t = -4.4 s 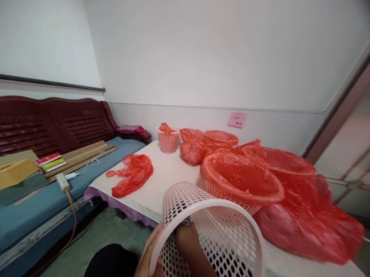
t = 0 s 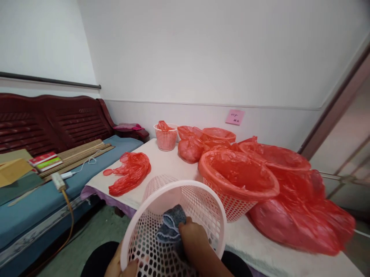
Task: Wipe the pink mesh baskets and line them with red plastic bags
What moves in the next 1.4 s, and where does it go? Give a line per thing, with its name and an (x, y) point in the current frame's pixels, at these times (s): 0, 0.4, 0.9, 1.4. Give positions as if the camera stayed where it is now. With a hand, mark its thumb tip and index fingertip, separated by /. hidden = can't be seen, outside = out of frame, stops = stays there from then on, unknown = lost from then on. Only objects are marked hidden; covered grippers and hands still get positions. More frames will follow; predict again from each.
gray cleaning cloth: (172, 226) (153, 246) (146, 234) (182, 231)
right hand: (186, 235)/(177, 236) (156, 214)/(149, 209) (147, 227)/(149, 207) (203, 233)/(191, 225)

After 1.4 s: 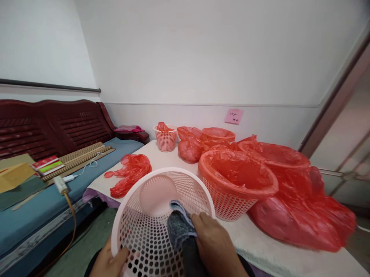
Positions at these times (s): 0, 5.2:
gray cleaning cloth: (182, 231) (172, 211)
right hand: (203, 233)/(191, 225) (169, 201)/(172, 198)

